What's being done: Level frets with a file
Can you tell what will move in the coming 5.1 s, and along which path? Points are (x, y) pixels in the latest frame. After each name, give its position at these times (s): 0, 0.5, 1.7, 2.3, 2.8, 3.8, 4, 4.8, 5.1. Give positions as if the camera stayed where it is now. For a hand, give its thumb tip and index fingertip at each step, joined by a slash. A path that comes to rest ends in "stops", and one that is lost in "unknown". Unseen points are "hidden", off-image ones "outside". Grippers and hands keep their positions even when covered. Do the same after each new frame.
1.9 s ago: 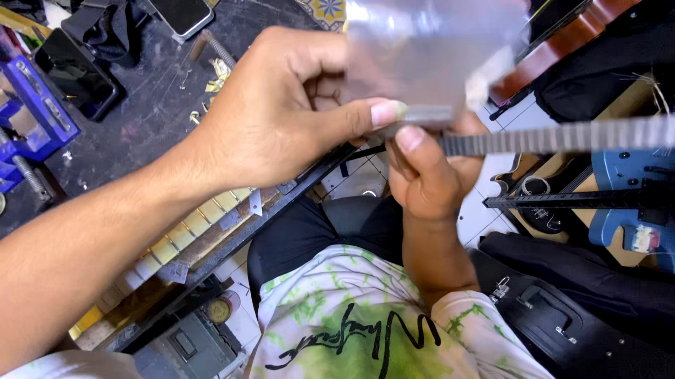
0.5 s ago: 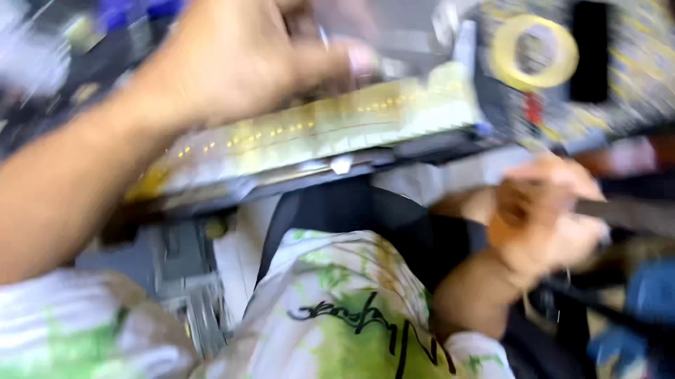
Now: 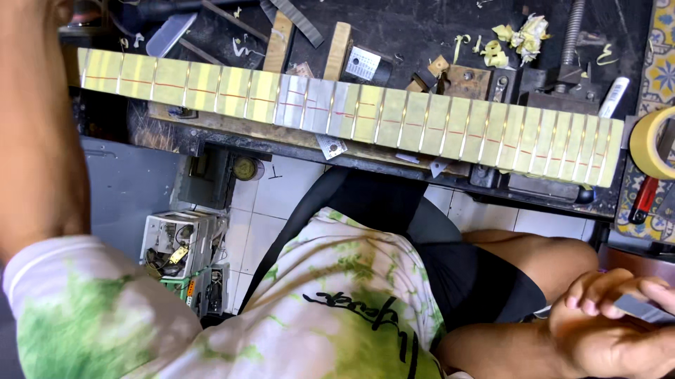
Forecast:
long gray abrasive strip: (646, 310) (674, 331) outside outside outside outside outside outside outside
right hand: outside/(651, 284) (581, 267)/(630, 249) (570, 249)/(581, 249) (609, 198)/(613, 206) (615, 171)/(610, 189) (632, 126)/(628, 156) (634, 166)/(635, 187) (639, 144)/(634, 167) (619, 150)/(622, 175)

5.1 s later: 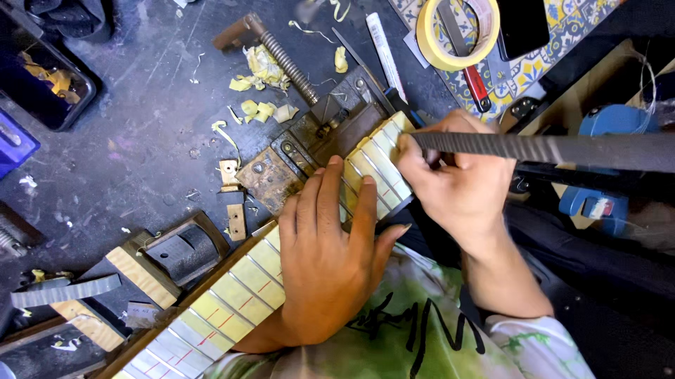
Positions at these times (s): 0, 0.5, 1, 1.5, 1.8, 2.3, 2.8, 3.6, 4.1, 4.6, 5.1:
long gray abrasive strip: (559, 151) (554, 217) (547, 276) (577, 230) (524, 276) (550, 279) (552, 280) (441, 281) (466, 258) (573, 289) (565, 152)
left hand: (404, 227)/(367, 182) (406, 224)/(369, 180) (407, 227)/(369, 185) (408, 223)/(371, 184) (407, 225)/(371, 185) (411, 228)/(373, 187) (410, 224)/(372, 188) (411, 225)/(372, 190) (409, 224)/(373, 187) (413, 215)/(376, 179) (408, 210)/(376, 179)
right hand: (405, 133)/(424, 159) (415, 132)/(422, 156) (412, 146)/(422, 163) (429, 157)/(440, 175) (415, 137)/(431, 173) (427, 149)/(425, 167) (431, 161)/(440, 181) (412, 146)/(426, 169) (416, 150)/(421, 162) (448, 164)/(456, 176) (398, 116)/(406, 134)

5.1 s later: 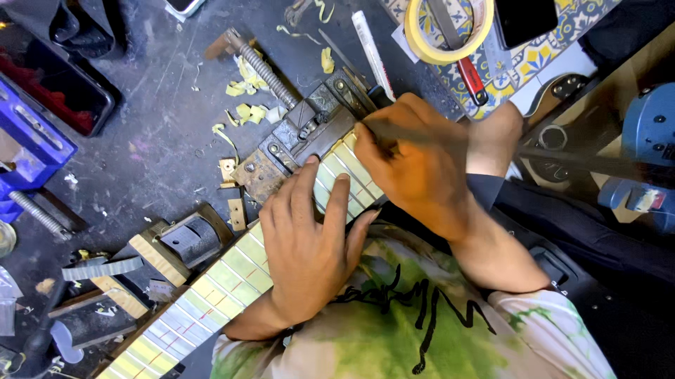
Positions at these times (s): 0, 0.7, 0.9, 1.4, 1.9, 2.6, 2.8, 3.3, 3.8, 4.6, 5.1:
long gray abrasive strip: (527, 154) (529, 194) (548, 276) (535, 200) (382, 54) (513, 123) (536, 249) (557, 258) (533, 290) (318, 234) (290, 196)
left hand: (375, 209)/(343, 180) (378, 209)/(345, 179) (378, 209)/(346, 178) (378, 207)/(345, 179) (377, 206)/(347, 176) (377, 208)/(347, 175) (380, 209)/(348, 174) (383, 213)/(351, 178) (381, 211)/(350, 176) (381, 214)/(357, 162) (380, 214)/(349, 167)
right hand: (362, 119)/(371, 136) (392, 153)/(397, 158) (401, 169)/(411, 173) (395, 153)/(400, 162) (369, 115)/(389, 131) (375, 123)/(386, 150) (396, 156)/(407, 162) (430, 184)/(435, 192) (414, 171)/(420, 180) (397, 147)/(385, 158) (370, 138)/(375, 142)

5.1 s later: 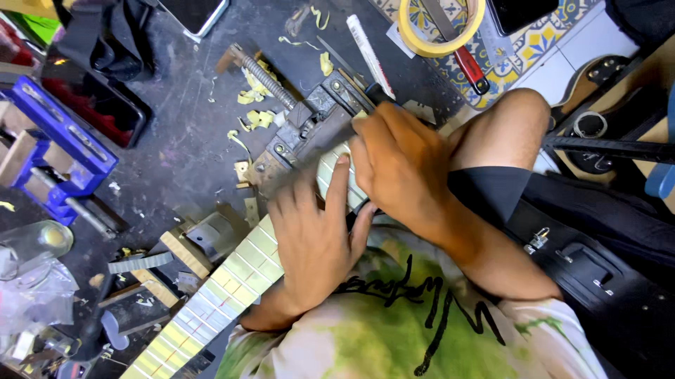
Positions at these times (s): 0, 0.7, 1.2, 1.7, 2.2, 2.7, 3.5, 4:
long gray abrasive strip: (285, 187) (283, 204) (235, 151) (345, 225) (533, 199) (525, 145) (525, 149) (512, 106)
left hand: (374, 203)/(342, 160) (373, 200)/(313, 160) (377, 195)/(322, 158) (374, 198)/(323, 161) (376, 198)/(320, 161) (377, 199)/(325, 162) stops
right hand: (356, 129)/(362, 133) (372, 129)/(371, 149) (355, 112)/(368, 138) (375, 136)/(372, 144) (419, 168)/(425, 170) (401, 153)/(407, 158) (399, 154)/(408, 159) (387, 142)/(395, 141)

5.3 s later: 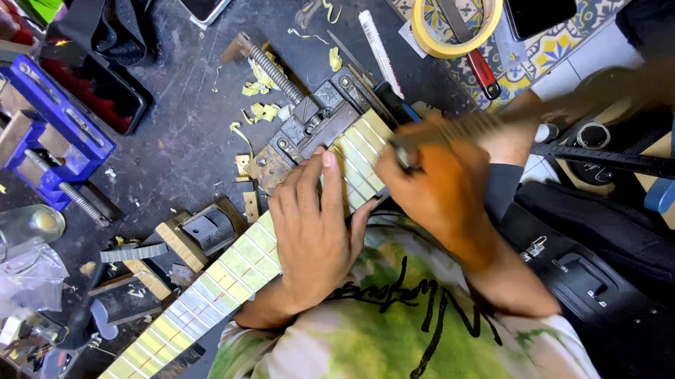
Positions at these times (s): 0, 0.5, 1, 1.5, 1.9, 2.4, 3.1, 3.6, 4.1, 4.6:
long gray abrasive strip: (527, 114) (541, 156) (547, 222) (394, 266) (361, 264) (313, 119) (571, 230) (541, 196) (510, 279) (521, 195)
left hand: (379, 199)/(329, 156) (376, 201)/(328, 158) (377, 199)/(328, 158) (377, 198)/(328, 156) (364, 199)/(307, 156) (378, 207)/(305, 160) (376, 200)/(308, 155) stops
right hand: (393, 140)/(394, 147) (403, 155)/(412, 171) (419, 164)/(426, 165) (416, 169)/(397, 155) (402, 158)/(393, 156) (382, 134)/(394, 148) (430, 198)/(438, 199) (407, 163)/(419, 168) (403, 166)/(410, 179) (392, 138)/(398, 150)

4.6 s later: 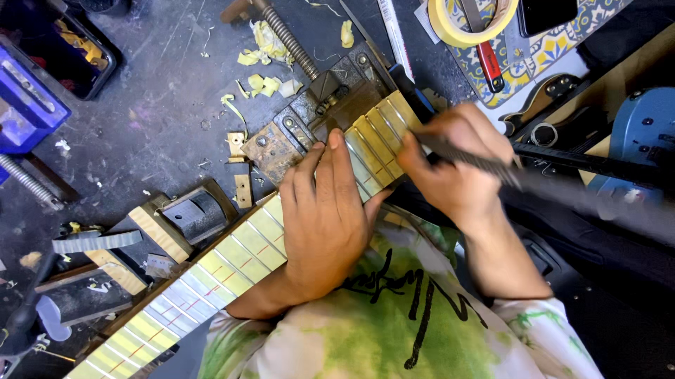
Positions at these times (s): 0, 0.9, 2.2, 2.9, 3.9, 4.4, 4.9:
long gray abrasive strip: (548, 187) (551, 157) (563, 155) (564, 170) (627, 233) (626, 228) (620, 323)
left hand: (394, 185)/(336, 138) (395, 184)/(341, 135) (393, 190)/(339, 145) (391, 190)/(337, 140) (451, 240)/(456, 213) (448, 262)/(462, 245) (457, 276)/(449, 266)
right hand: (415, 124)/(424, 136) (411, 122)/(421, 133) (425, 149)/(448, 160) (419, 147)/(445, 163) (457, 241)/(462, 234) (457, 252)/(456, 247) (479, 289)/(467, 266)

